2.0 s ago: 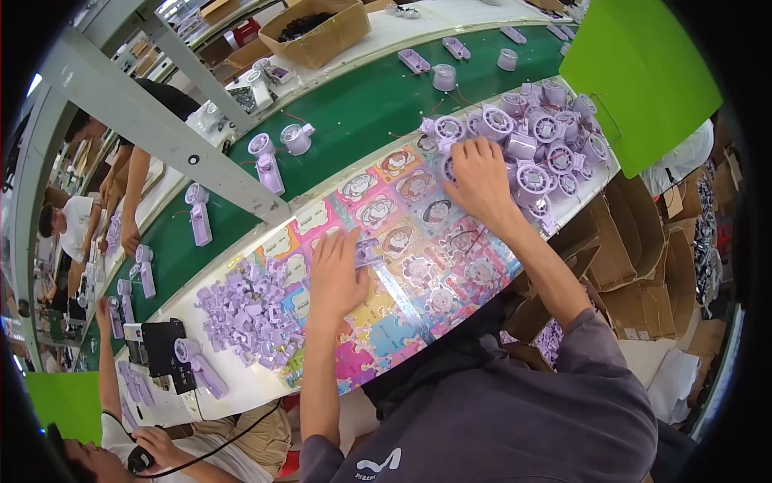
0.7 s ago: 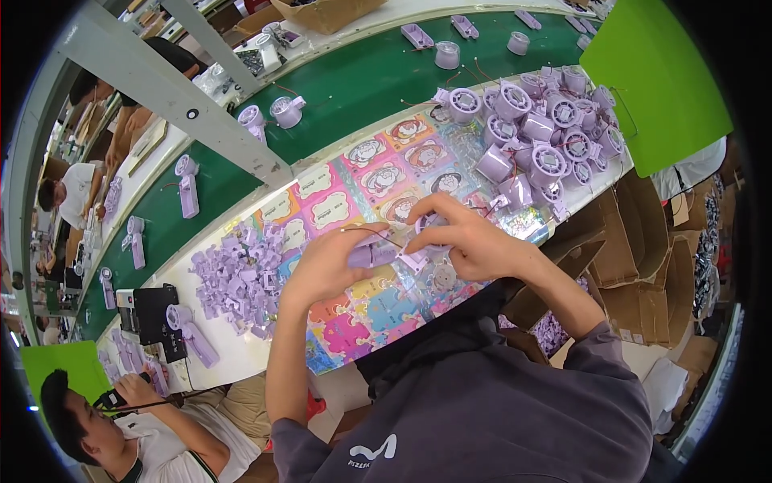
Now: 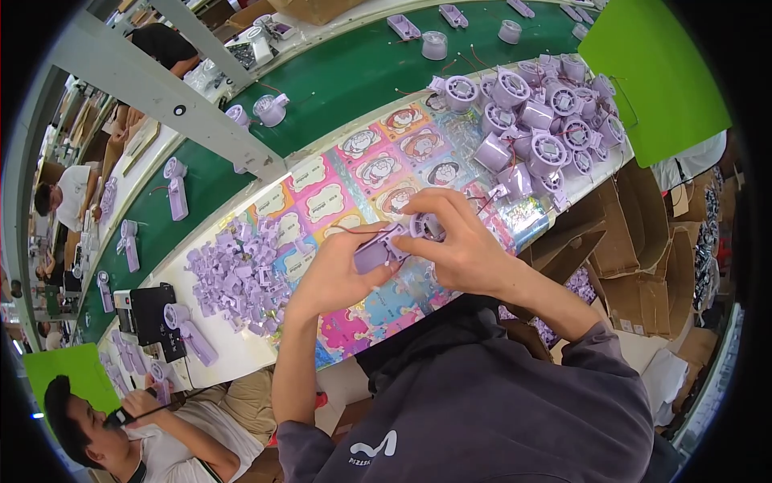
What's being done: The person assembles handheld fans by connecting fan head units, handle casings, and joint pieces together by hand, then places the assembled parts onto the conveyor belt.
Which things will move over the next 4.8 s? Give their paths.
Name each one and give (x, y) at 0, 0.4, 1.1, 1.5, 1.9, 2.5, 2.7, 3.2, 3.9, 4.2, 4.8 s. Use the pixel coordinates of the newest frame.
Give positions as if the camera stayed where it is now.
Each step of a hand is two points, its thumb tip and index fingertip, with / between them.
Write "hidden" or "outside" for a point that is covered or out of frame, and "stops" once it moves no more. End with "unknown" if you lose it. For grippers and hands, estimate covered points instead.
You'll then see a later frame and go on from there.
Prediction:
purple fan head: (426, 227) (421, 229) (422, 239) (419, 226) (377, 102) (288, 80) stops
purple handle casing: (375, 251) (372, 247) (375, 249) (372, 249) (365, 168) (262, 135) stops
purple fan head: (269, 110) (269, 110) (269, 110) (269, 110) (269, 110) (269, 110) (269, 110) (232, 140) (266, 281) (309, 294) (371, 288)
small purple joint piece: hidden hidden hidden hidden hidden hidden hidden hidden hidden (361, 203) (366, 250)
left hand: (397, 270)/(393, 233) (397, 254)/(392, 229) (402, 259)/(389, 234) (401, 251)/(398, 229) (367, 144)/(365, 143) (300, 129)/(293, 118) (226, 201)/(226, 196) (242, 151)/(231, 123) (233, 276)/(244, 258) (314, 288)/(301, 263) (361, 261)/(355, 251)
right hand: (436, 248)/(403, 240) (426, 253)/(403, 240) (412, 259)/(401, 245) (426, 250)/(409, 240) (436, 193)/(411, 161) (420, 231)/(408, 215) (418, 235)/(405, 220) (414, 240)/(402, 226) (309, 267)/(299, 243) (364, 215)/(356, 195) (376, 256)/(362, 241)

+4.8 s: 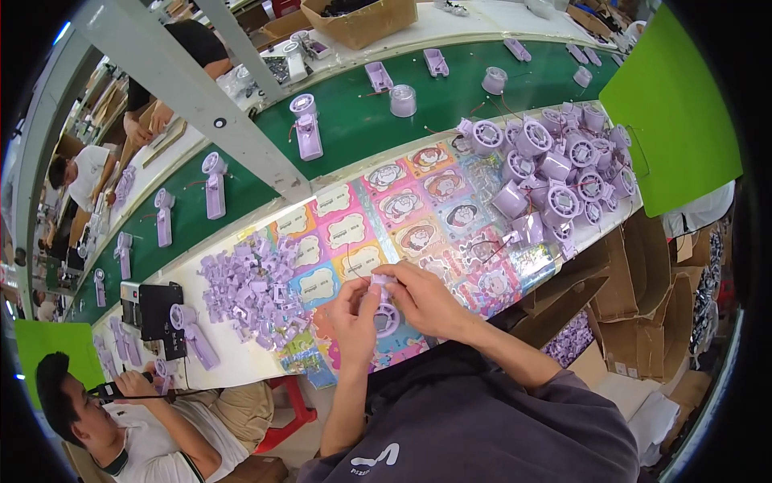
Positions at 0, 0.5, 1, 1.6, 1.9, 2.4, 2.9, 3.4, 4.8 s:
purple fan head: (381, 316) (407, 304) (459, 203) (483, 166) (483, 172) (483, 181) stops
purple fan head: (403, 100) (403, 100) (403, 100) (369, 105) (376, 128) (351, 306) (305, 304) (310, 294) (370, 305)
small purple joint piece: (381, 280) (417, 278) hidden hidden hidden hidden hidden hidden hidden
small purple joint piece: hidden hidden hidden hidden hidden hidden hidden (358, 276) (380, 281)
left hand: (374, 290)/(369, 280) (410, 284)/(404, 282) (402, 119)/(398, 95) (376, 121)/(386, 105) (387, 127)/(382, 103) (386, 297)/(372, 264) (333, 289)/(325, 265) (333, 284)/(325, 264) (367, 286)/(365, 281)
right hand: (390, 287)/(378, 271) (424, 284)/(415, 272) (469, 171)/(471, 167) (477, 161)/(479, 153) (439, 184)/(432, 177) (269, 243)/(268, 236) (265, 239)/(268, 218) (371, 286)/(349, 269) (381, 290)/(377, 282)

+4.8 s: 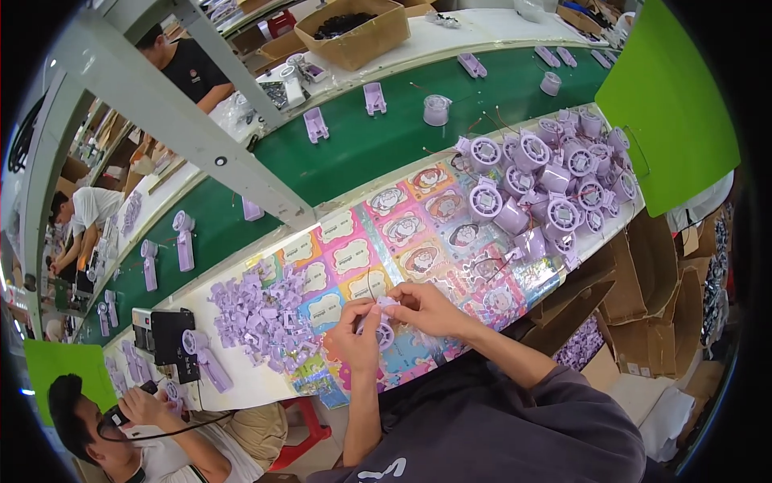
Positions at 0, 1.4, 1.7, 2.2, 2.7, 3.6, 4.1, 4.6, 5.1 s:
purple fan head: (378, 330) (425, 278) (423, 277) (425, 278) (436, 282) (450, 310) (442, 307) (433, 310) (414, 209)
purple handle casing: (315, 124) (300, 127) (335, 107) (351, 187) (381, 276) (393, 318) (403, 326) (393, 323) (385, 244)
purple handle casing: (374, 98) (374, 98) (358, 98) (379, 185) (389, 240) stops
small purple joint piece: (387, 303) (442, 258) (442, 257) (439, 257) (432, 258) (425, 325) hidden hidden hidden
left hand: (375, 309)/(373, 304) (316, 127)/(293, 128) (345, 113)/(336, 118) (364, 202)/(356, 201) (374, 293)/(364, 267) (390, 331)/(386, 297) (419, 337)/(409, 306) (413, 328)/(407, 306) (388, 243)/(378, 233)
right hand: (389, 312)/(385, 305) (438, 262)/(444, 256) (442, 260)/(445, 255) (444, 254)/(444, 257) (431, 280)/(441, 250) (446, 334)/(431, 314) (448, 329)/(421, 313) (439, 329)/(416, 315) (477, 280)/(475, 243)

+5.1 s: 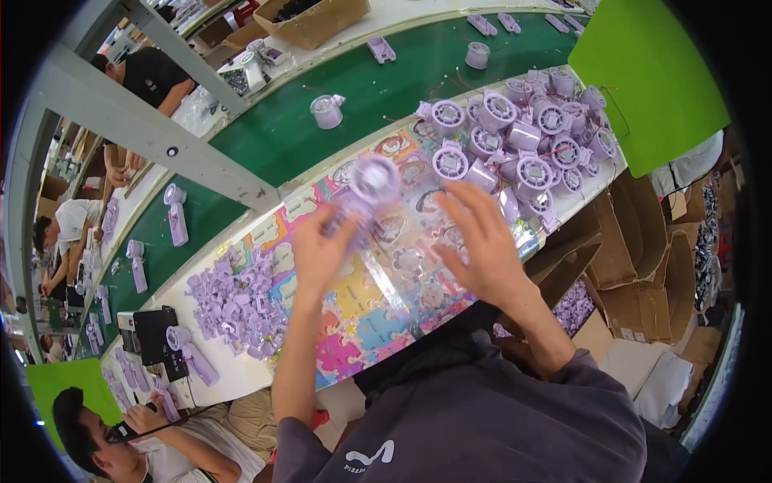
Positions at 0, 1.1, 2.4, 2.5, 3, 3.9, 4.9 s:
purple fan head: (450, 163) (447, 167) (413, 245) (412, 247) (400, 235) (266, 118) (266, 118)
purple fan head: (375, 179) (208, 162) stops
purple handle casing: (347, 217) (225, 187) stops
purple handle casing: (352, 213) (352, 213) (367, 261) (365, 259) (350, 257) (279, 150) (279, 150)
purple fan head: (326, 111) (344, 121) (360, 172) (360, 172) (360, 172) (368, 169) (336, 314)
left hand: (351, 216)/(342, 207) (354, 136)/(340, 109) (380, 283)/(375, 242) (387, 279)/(377, 244) (372, 260)/(371, 242) (377, 162)/(360, 150) (368, 309)/(340, 303)
right hand: (447, 248)/(438, 208) (439, 193)/(453, 153) (420, 267)/(388, 256) (414, 269)/(388, 258) (404, 253)/(370, 241) (407, 262)/(400, 246) (282, 264)/(272, 257)

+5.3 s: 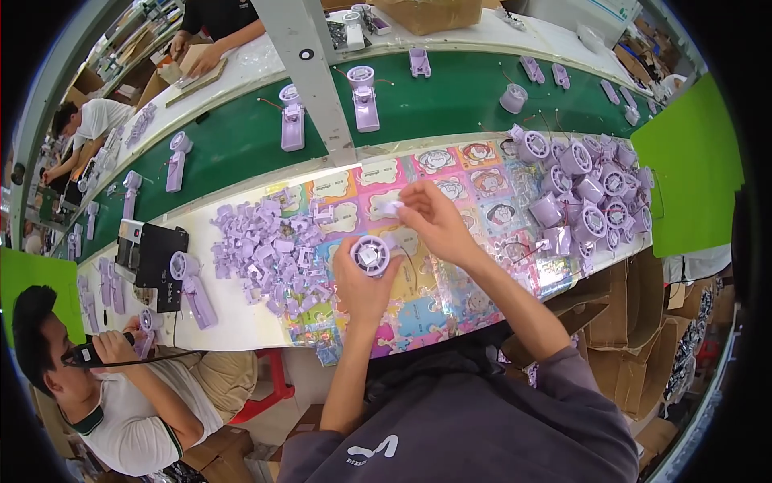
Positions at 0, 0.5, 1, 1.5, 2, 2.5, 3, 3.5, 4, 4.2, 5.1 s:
purple fan head: (369, 255) (374, 256) (376, 257) (376, 264) (392, 279) (410, 269) (448, 215) (453, 215) (461, 207) (475, 224) (480, 248)
purple handle casing: (419, 60) (419, 60) (419, 60) (419, 60) (419, 60) (419, 60) (419, 60) (404, 82) (400, 191) (416, 211) (426, 251)
small purple joint piece: (392, 208) (393, 230) (395, 238) (390, 241) (408, 260) (421, 248) (458, 202) (459, 202) (460, 185) hidden hidden
left hand: (397, 261)/(356, 241) (395, 253)/(357, 240) (394, 254)/(358, 240) (397, 256)/(358, 243) (398, 271)/(391, 253) (406, 252)/(405, 246) (392, 95)/(365, 76) (406, 100)/(383, 74) (403, 231)/(382, 188) (403, 254)/(396, 207) (426, 276)/(430, 237)
right hand: (397, 217)/(396, 205) (405, 231)/(403, 228) (404, 232)/(401, 245) (400, 237)/(394, 241) (407, 272)/(406, 261) (420, 259)/(420, 253) (470, 209)/(473, 216) (466, 208)/(470, 214) (444, 227)/(459, 196) (460, 241)/(468, 208) (474, 271)/(453, 252)

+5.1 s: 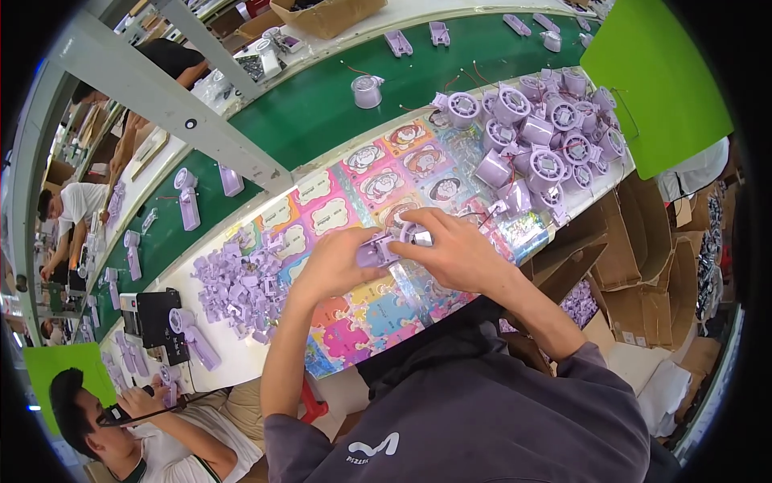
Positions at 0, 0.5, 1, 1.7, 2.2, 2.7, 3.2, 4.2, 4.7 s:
purple fan head: (416, 235) (414, 237) (416, 217) (300, 91) (270, 107) stops
purple handle casing: (374, 251) (373, 246) (375, 237) (317, 117) (287, 135) stops
purple fan head: (367, 91) (367, 91) (367, 91) (367, 91) (363, 115) (339, 275) (265, 310) (323, 304) (325, 298)
left hand: (383, 274)/(379, 235) (390, 261)/(386, 233) (391, 248)/(395, 226) (306, 105)/(286, 98) (375, 133)/(355, 106) (366, 284)/(341, 253) (273, 310)/(246, 300) (330, 301)/(322, 278) (327, 288)/(334, 264)
right hand: (428, 257)/(395, 246) (424, 260)/(397, 251) (428, 243)/(395, 236) (422, 252)/(418, 234) (426, 257)/(432, 251) outside/(473, 437) outside/(435, 463) (331, 212)/(318, 209) (389, 223)/(374, 202)

